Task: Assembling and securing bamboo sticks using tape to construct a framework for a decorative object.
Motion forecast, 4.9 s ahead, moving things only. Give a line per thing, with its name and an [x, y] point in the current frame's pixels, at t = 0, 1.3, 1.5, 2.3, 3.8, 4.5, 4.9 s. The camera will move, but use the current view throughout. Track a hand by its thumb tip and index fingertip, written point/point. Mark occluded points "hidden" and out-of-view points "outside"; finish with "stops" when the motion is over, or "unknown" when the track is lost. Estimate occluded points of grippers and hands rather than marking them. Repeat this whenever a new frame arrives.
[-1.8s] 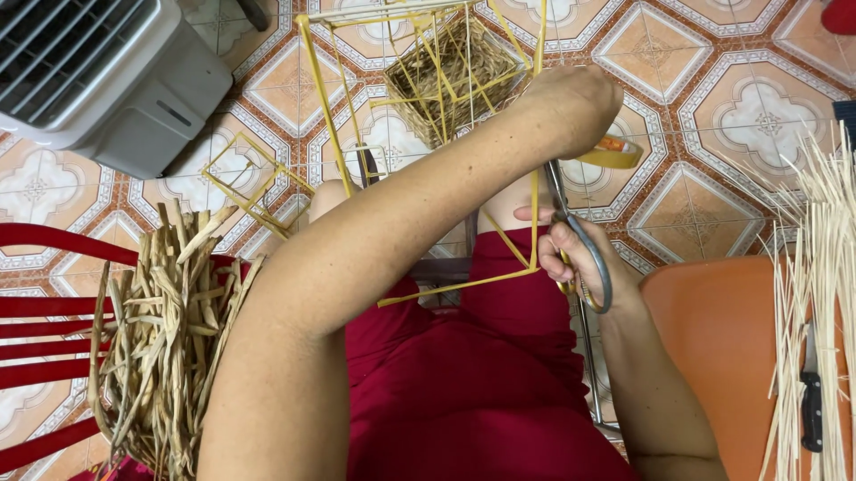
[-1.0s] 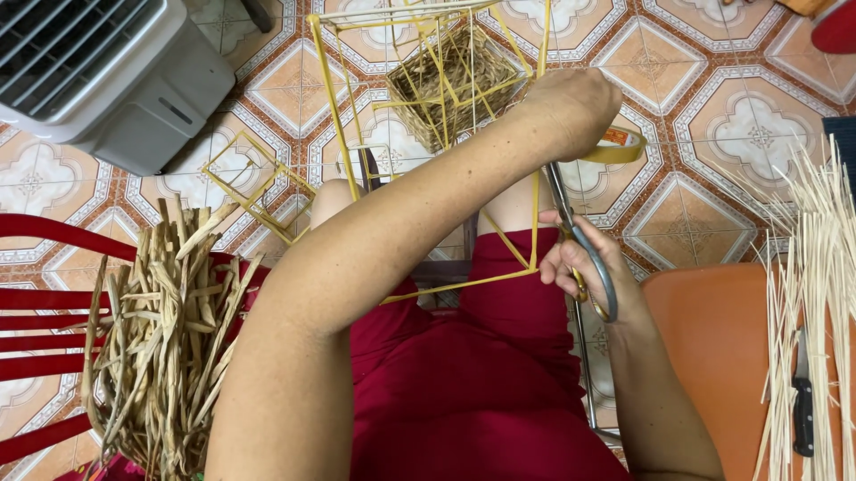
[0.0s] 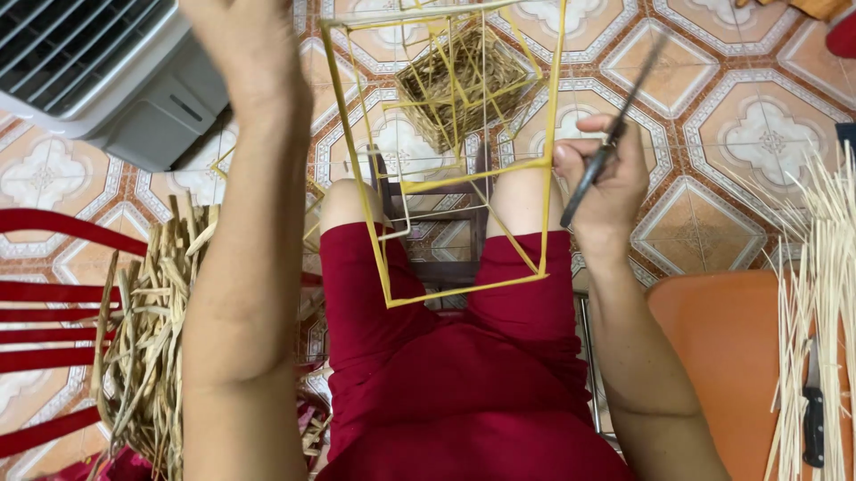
large yellow-taped box frame: [448, 147] [457, 136] [467, 128] [445, 130] [468, 137] [463, 123] [464, 123]
roll of yellow tape: hidden [319, 138] [318, 150] [433, 266] [589, 230] [568, 226] [588, 237]
large metal scissors: [611, 136] [532, 248] [562, 267] [523, 269] [642, 239] [624, 231] [651, 231]
right hand: [562, 143]/[580, 123] [515, 234]/[523, 231] [528, 255]/[543, 239] [483, 302]/[470, 256] [598, 236]/[614, 206] [585, 234]/[600, 205] [604, 239]/[620, 206]

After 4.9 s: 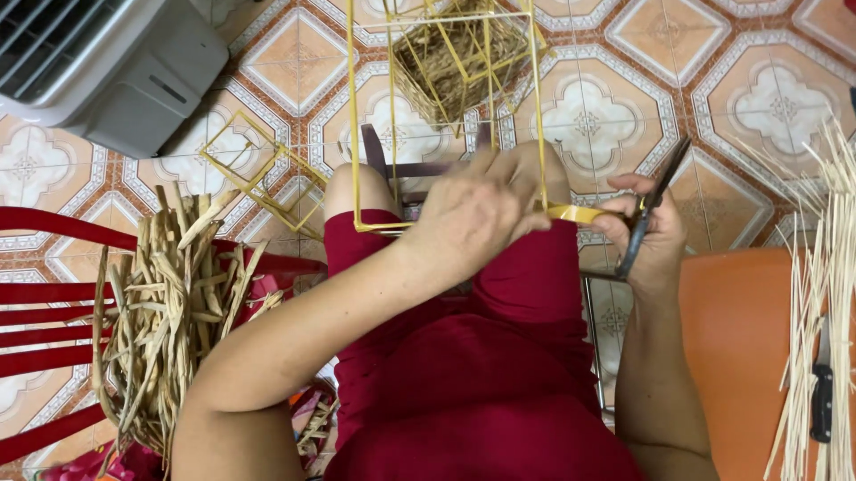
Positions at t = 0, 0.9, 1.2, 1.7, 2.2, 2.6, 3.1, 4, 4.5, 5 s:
large yellow-taped box frame: [448, 100] [438, 108] [438, 108] [438, 108] [442, 105] [452, 116] [465, 121] [465, 141] stops
roll of yellow tape: [583, 215] [597, 202] [598, 202] [593, 199] [422, 91] [302, 15] [331, 55] [341, 101] [282, 124] [451, 246]
large metal scissors: [649, 207] [570, 300] [570, 302] [552, 268] [589, 234] [578, 209] [544, 254] [519, 256] [601, 283] [581, 191]
left hand: [538, 226]/[506, 199] [561, 224]/[573, 205] [563, 222]/[575, 203] [562, 219]/[572, 201] outside/[424, 10] [315, 11]/[317, 18] [349, 76]/[351, 72] [361, 134]/[361, 129] [317, 161]/[311, 154] [390, 253]/[401, 235]
right hand: [599, 218]/[616, 182] [552, 327]/[542, 321] [556, 326]/[543, 326] [538, 283]/[523, 291] [566, 205]/[572, 198] [534, 220]/[544, 173] [516, 253]/[521, 232] [519, 272]/[516, 259] [553, 266]/[559, 243] [510, 238]/[504, 185]

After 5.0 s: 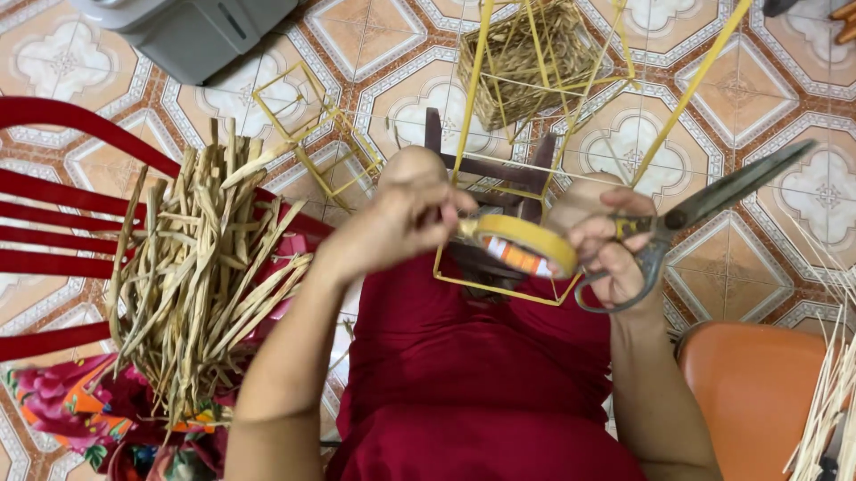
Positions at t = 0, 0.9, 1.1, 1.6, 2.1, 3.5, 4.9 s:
large yellow-taped box frame: [548, 147] [542, 149] [536, 145] [545, 146] [550, 152] [534, 143] [577, 155]
roll of yellow tape: [522, 246] [459, 220] [489, 213] [502, 181] [546, 212] [629, 183] [511, 170]
large metal scissors: [671, 222] [464, 260] [555, 249] [555, 207] [600, 212] [681, 178] [532, 166]
left hand: [459, 240]/[475, 224] [450, 188]/[456, 174] [435, 175]/[436, 164] [452, 147]/[445, 139] [466, 150]/[456, 136] [565, 192]/[583, 162] [460, 154]/[472, 145]
right hand: [583, 252]/[589, 198] [450, 263]/[472, 224] [493, 252]/[514, 219] [514, 209]/[534, 181] [572, 224]/[586, 185] [633, 186]/[659, 165] [503, 182]/[527, 153]

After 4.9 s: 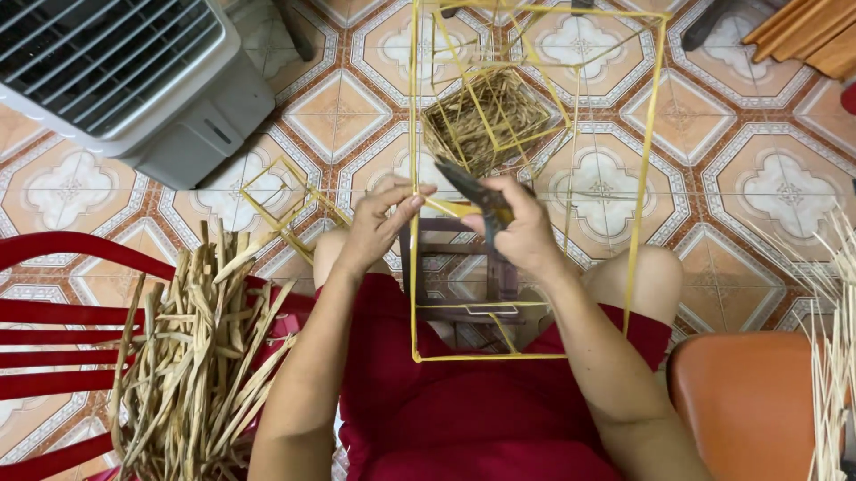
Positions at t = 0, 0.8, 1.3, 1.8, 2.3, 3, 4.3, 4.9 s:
large yellow-taped box frame: [528, 187] [492, 193] [489, 187] [490, 190] [473, 178] [466, 198] [488, 200] [486, 197]
roll of yellow tape: [468, 210] [694, 191] [627, 177] [599, 186] [575, 210] [586, 191] [668, 230] [588, 210]
large metal scissors: [487, 203] [730, 165] [664, 153] [641, 181] [628, 180] [667, 174] [725, 198] [642, 200]
left hand: [420, 203]/[430, 193] [389, 219]/[390, 219] [379, 214]/[381, 210] [394, 218]/[392, 220] [508, 190]/[533, 162] [559, 184]/[541, 194] [425, 212]/[427, 211] [417, 204]/[411, 191]
right hand: [463, 221]/[480, 193] [676, 194]/[686, 160] [629, 171]/[645, 150] [603, 190]/[623, 159] [591, 194]/[609, 167] [609, 190]/[622, 150] [648, 237]/[646, 188] [600, 206]/[613, 181]

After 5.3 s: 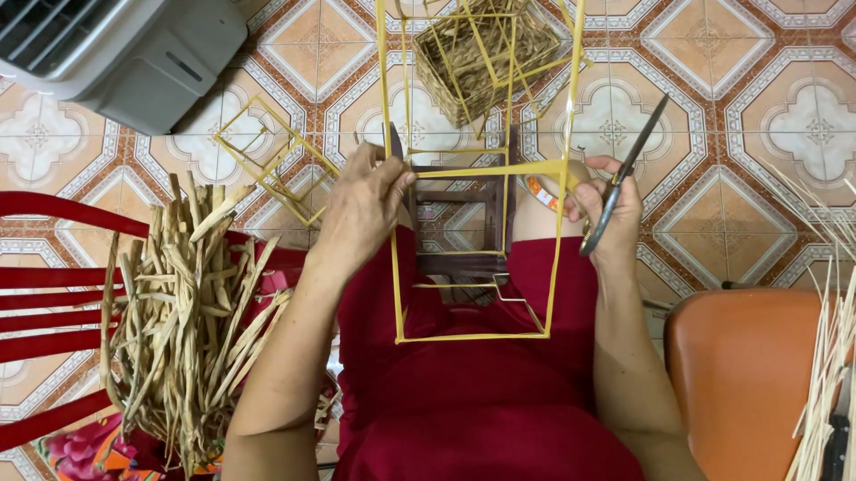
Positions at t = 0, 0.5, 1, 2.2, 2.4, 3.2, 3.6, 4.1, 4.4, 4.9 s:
large yellow-taped box frame: [476, 160] [472, 154] [477, 154] [467, 150] [467, 150] [475, 143] [479, 151] stops
roll of yellow tape: [554, 187] [552, 187] [568, 189] [636, 150] [632, 151] outside [550, 87] [610, 254] [617, 260] [784, 354]
large metal scissors: [621, 176] [613, 181] [628, 180] [578, 264] [576, 228] [608, 139] [619, 167] [667, 252] [671, 270] [833, 378]
left hand: [413, 176]/[407, 180] [498, 160]/[517, 138] [555, 163]/[539, 153] [584, 161]/[603, 153] [583, 160]/[601, 151] [595, 27]/[597, 8] [522, 146]/[528, 116] [555, 285]/[589, 227] [547, 270]/[552, 220] [376, 176]/[360, 139]
right hand: [574, 183]/[587, 159] [571, 187]/[582, 167] [586, 184]/[598, 163] [555, 271]/[556, 270] [552, 243]/[549, 245] [575, 143]/[587, 137] [584, 160]/[593, 138] [623, 262]/[619, 245] [639, 272]/[633, 263] [800, 373]/[813, 383]

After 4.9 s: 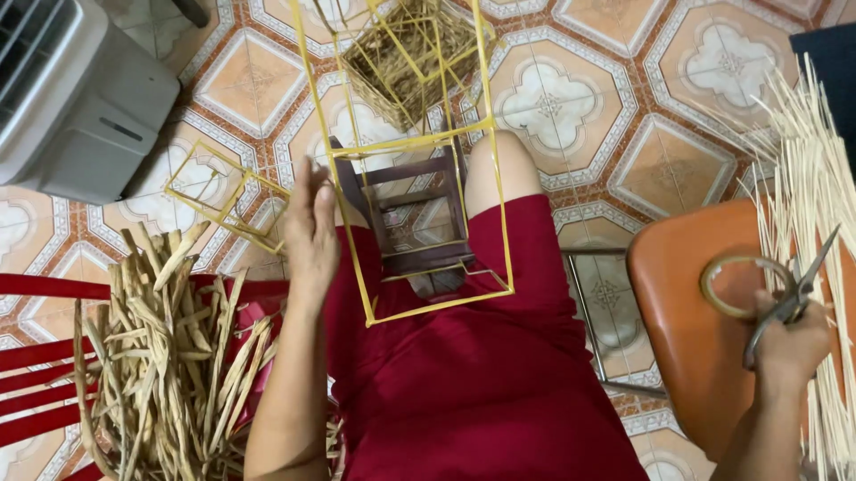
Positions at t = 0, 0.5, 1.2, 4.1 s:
large yellow-taped box frame: [415, 144] [431, 147] [442, 164] [415, 165]
roll of yellow tape: [746, 285] [739, 302] [718, 295] hidden
large metal scissors: [794, 297] [782, 316] [769, 256] hidden
left hand: [322, 188]/[300, 156] [350, 147]/[367, 148] [425, 208]/[424, 190] [201, 296]/[191, 281]
right hand: [765, 299]/[778, 306] [749, 316]/[766, 334] [733, 243]/[740, 234] [583, 229]/[580, 213]

